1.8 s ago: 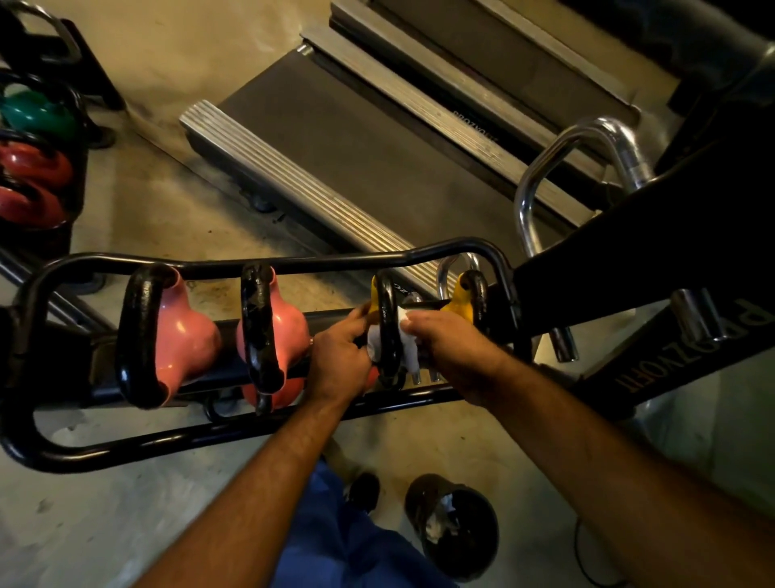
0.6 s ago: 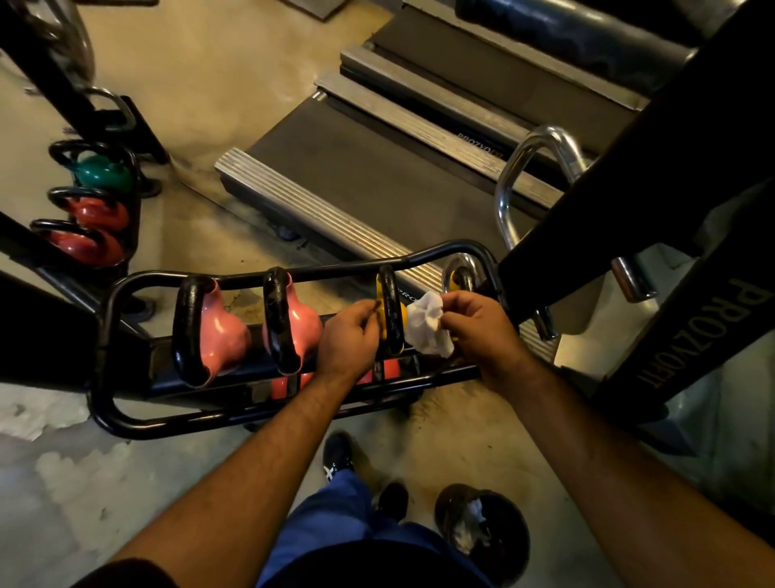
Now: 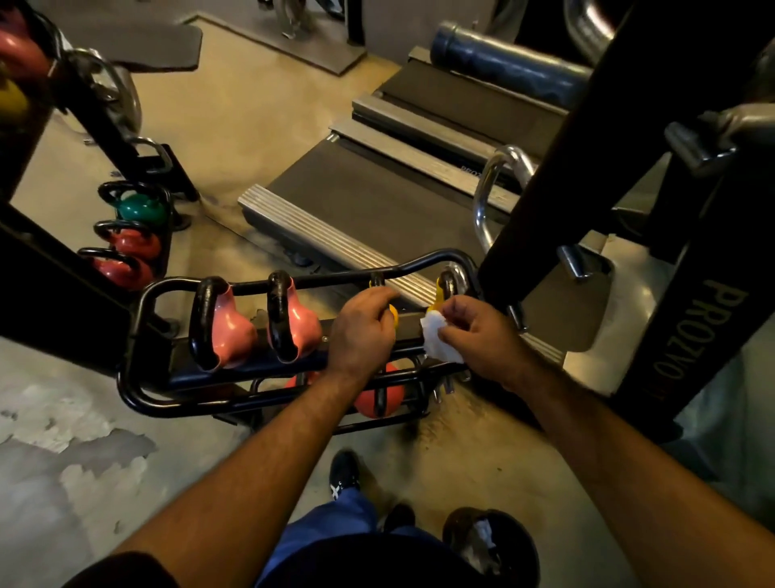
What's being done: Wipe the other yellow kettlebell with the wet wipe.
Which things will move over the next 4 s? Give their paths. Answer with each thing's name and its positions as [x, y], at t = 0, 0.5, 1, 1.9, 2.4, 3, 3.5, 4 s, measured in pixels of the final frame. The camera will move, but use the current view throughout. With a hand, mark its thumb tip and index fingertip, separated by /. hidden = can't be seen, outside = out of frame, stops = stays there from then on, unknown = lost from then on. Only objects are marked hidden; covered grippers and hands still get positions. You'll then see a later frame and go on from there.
white wet wipe: [438, 337] [462, 317] [440, 281] [448, 274] [431, 283] [429, 285] [433, 277] [437, 275]
left hand: [386, 307]/[399, 290] [431, 310]/[442, 300] [423, 306]/[427, 294] [438, 301]/[449, 298] [435, 301]/[444, 305] [438, 305]/[444, 308] [430, 299]/[443, 310] [445, 312]/[440, 298]
right hand: [434, 322]/[431, 323] [466, 317]/[458, 313] [437, 282]/[440, 283] [445, 308]/[444, 283] [425, 285]/[429, 272] [424, 290]/[428, 280] [426, 289]/[434, 278] [445, 290]/[440, 276]

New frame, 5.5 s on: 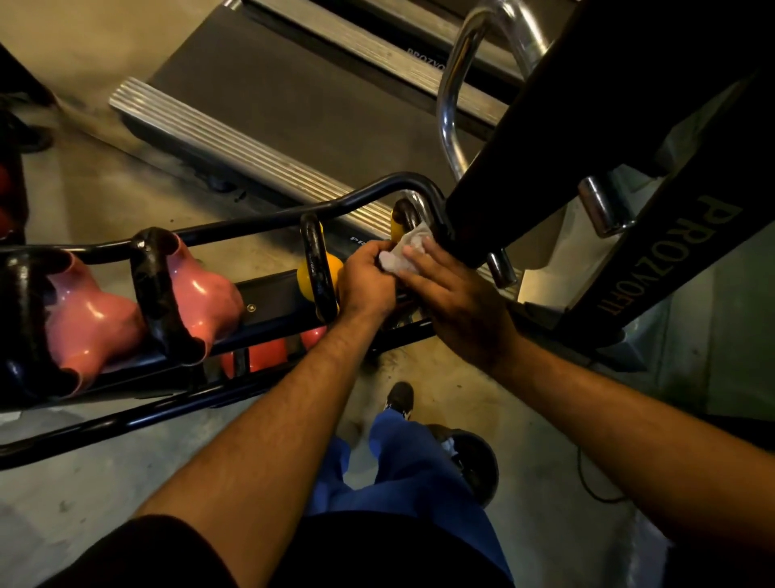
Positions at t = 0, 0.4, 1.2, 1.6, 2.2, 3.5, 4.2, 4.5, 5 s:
white wet wipe: [404, 253] [411, 256] [396, 238] [394, 207] [385, 213] [428, 264] [425, 266] [413, 230] [400, 266]
left hand: [398, 255]/[400, 248] [406, 259]/[402, 248] [403, 266]/[406, 260] [403, 268]/[398, 250] [390, 266]/[396, 264] [410, 266]/[400, 239] [409, 264]/[399, 238] [403, 264]/[396, 243] [409, 269]/[398, 240]
right hand: [424, 287]/[404, 263] [428, 298]/[408, 283] [405, 259]/[400, 240] [405, 216]/[399, 201] [402, 224]/[391, 209] [423, 256]/[418, 273] [417, 255]/[407, 264] [435, 188]/[387, 236] [436, 192]/[400, 266]

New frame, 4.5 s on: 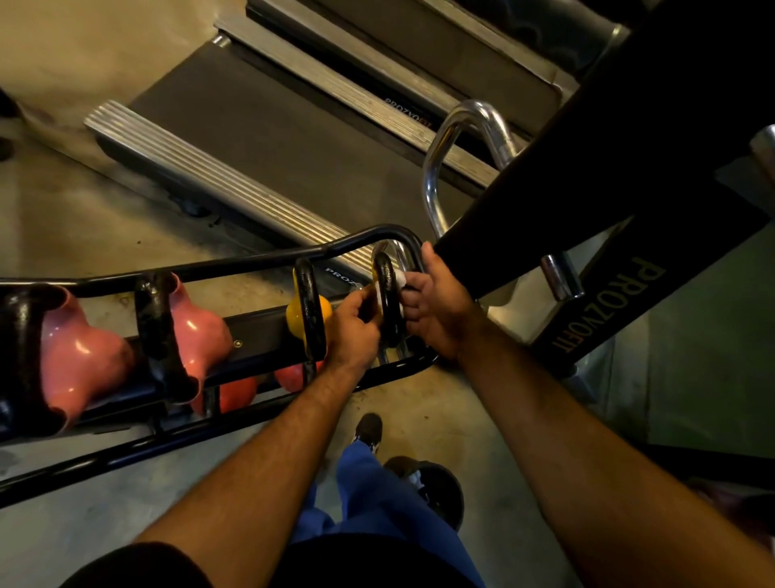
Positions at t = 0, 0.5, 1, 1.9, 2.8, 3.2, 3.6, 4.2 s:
white wet wipe: [400, 280] [387, 311] [385, 285] [380, 305] [388, 302] [418, 293] [428, 305] [419, 369]
left hand: [387, 307]/[381, 287] [392, 312]/[383, 284] [393, 306]/[387, 291] [390, 315]/[384, 287] [388, 308]/[384, 286] [394, 309]/[385, 285] [389, 311]/[389, 288] [363, 378]/[367, 360]
right hand: [420, 245]/[376, 283] [422, 250]/[385, 310] [410, 248]/[392, 272] [416, 260]/[382, 298] [412, 291]/[403, 288] [434, 293]/[428, 286] [452, 304]/[448, 293] [452, 367]/[444, 358]

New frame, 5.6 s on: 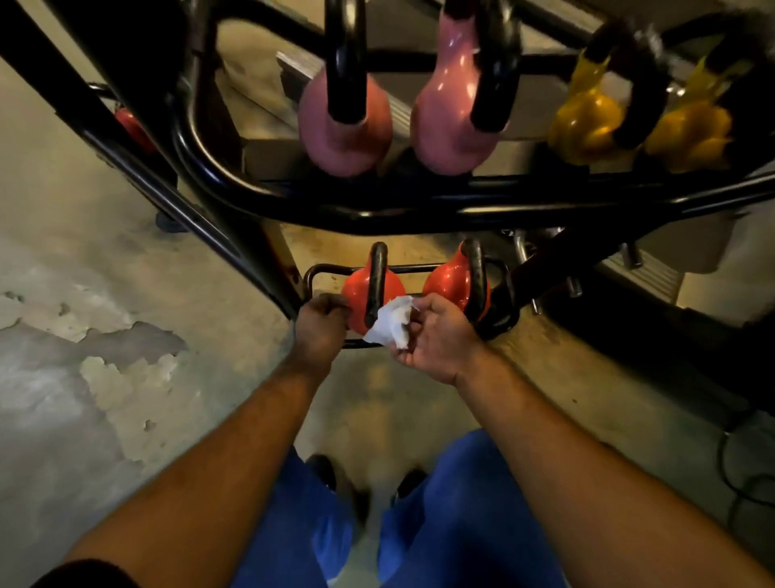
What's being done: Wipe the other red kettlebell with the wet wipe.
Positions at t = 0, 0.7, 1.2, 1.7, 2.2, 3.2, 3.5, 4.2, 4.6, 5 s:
white wet wipe: [391, 323] [368, 289] [358, 299] [360, 278] [358, 300] [356, 263] [356, 254] [357, 261] [355, 259] [358, 273]
left hand: [344, 316]/[355, 310] [340, 295]/[348, 287] [360, 301]/[361, 285] [361, 299]/[357, 279] stops
right hand: [411, 309]/[398, 311] [375, 308]/[363, 299] [367, 321]/[363, 313] [367, 303]/[365, 294] [370, 322]/[364, 306] [352, 280]/[368, 277] [349, 282]/[373, 274] [345, 273]/[366, 261] [355, 281]/[368, 276] [361, 284]/[362, 278]

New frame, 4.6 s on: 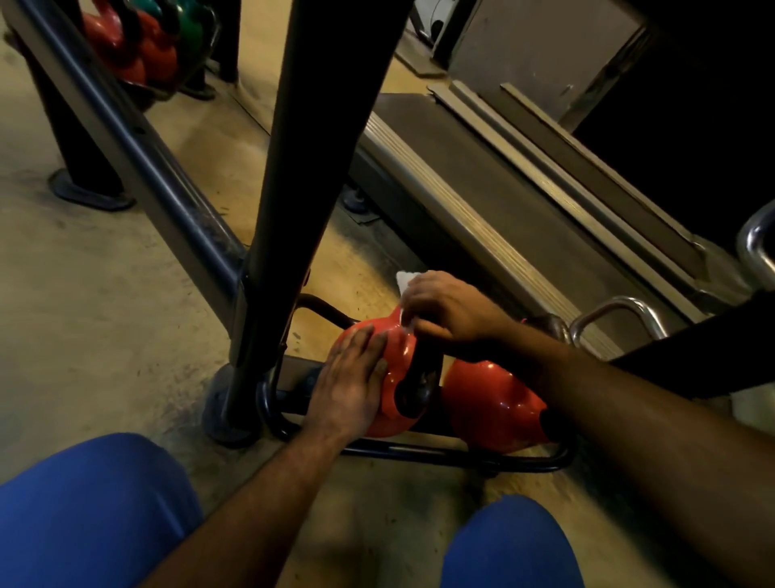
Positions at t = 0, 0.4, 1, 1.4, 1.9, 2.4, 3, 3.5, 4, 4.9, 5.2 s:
white wet wipe: [406, 285] [411, 306] [417, 342] [412, 372] [409, 398] [430, 343] [442, 312] [456, 293] [444, 283] [439, 290] [437, 297]
left hand: [385, 359]/[383, 324] [387, 356]/[383, 324] [390, 358]/[384, 336] [424, 380]/[399, 356] [461, 411]/[374, 353] [393, 365]/[398, 371] [395, 369]/[384, 352] [384, 369]/[374, 362] [372, 376]/[389, 374] [399, 374]/[369, 371] [406, 372]/[375, 352]
right hand: [402, 320]/[412, 323] [419, 325]/[408, 320] [439, 391]/[421, 346] [419, 435]/[413, 380] [384, 461]/[416, 401] [428, 370]/[435, 331] [445, 337]/[437, 303] [452, 310]/[450, 283] [450, 303]/[444, 278] [448, 312]/[442, 282] [449, 315]/[437, 288]

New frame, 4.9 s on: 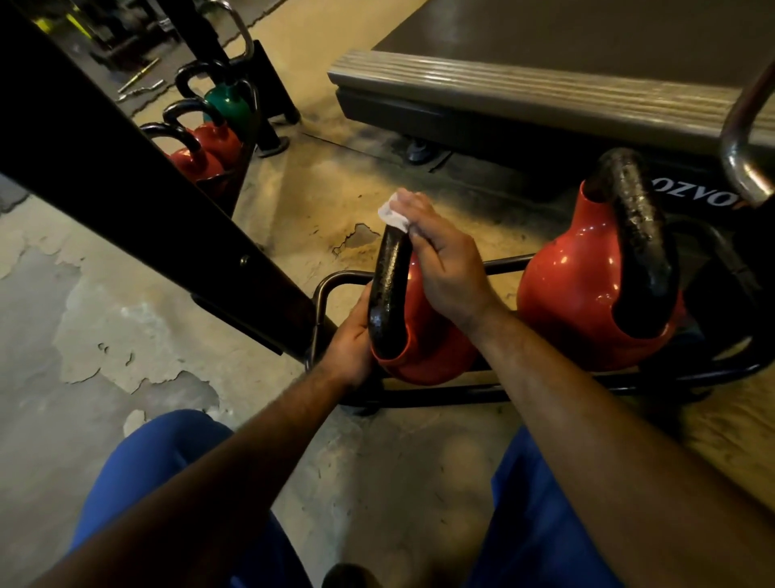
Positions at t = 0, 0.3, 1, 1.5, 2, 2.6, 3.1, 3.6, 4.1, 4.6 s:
white wet wipe: [394, 213] [387, 223] [372, 268] [360, 327] [369, 316] [447, 320] [424, 322] [412, 288] [415, 309] [416, 308]
left hand: [391, 319]/[390, 324] [399, 315]/[391, 303] [393, 315]/[393, 292] [396, 304]/[394, 292] [391, 303]/[388, 270] [392, 304]/[396, 271] [394, 304]/[397, 271] [394, 303]/[398, 270] [397, 300]/[400, 269] [392, 302]/[392, 269]
right hand: [415, 232]/[397, 202] [410, 235]/[385, 213] [401, 279]/[373, 271] [375, 337]/[357, 331] [393, 314]/[370, 302] [453, 329]/[429, 298] [414, 315]/[399, 302] [423, 240]/[393, 275] [410, 316]/[386, 296] [410, 291]/[400, 295]

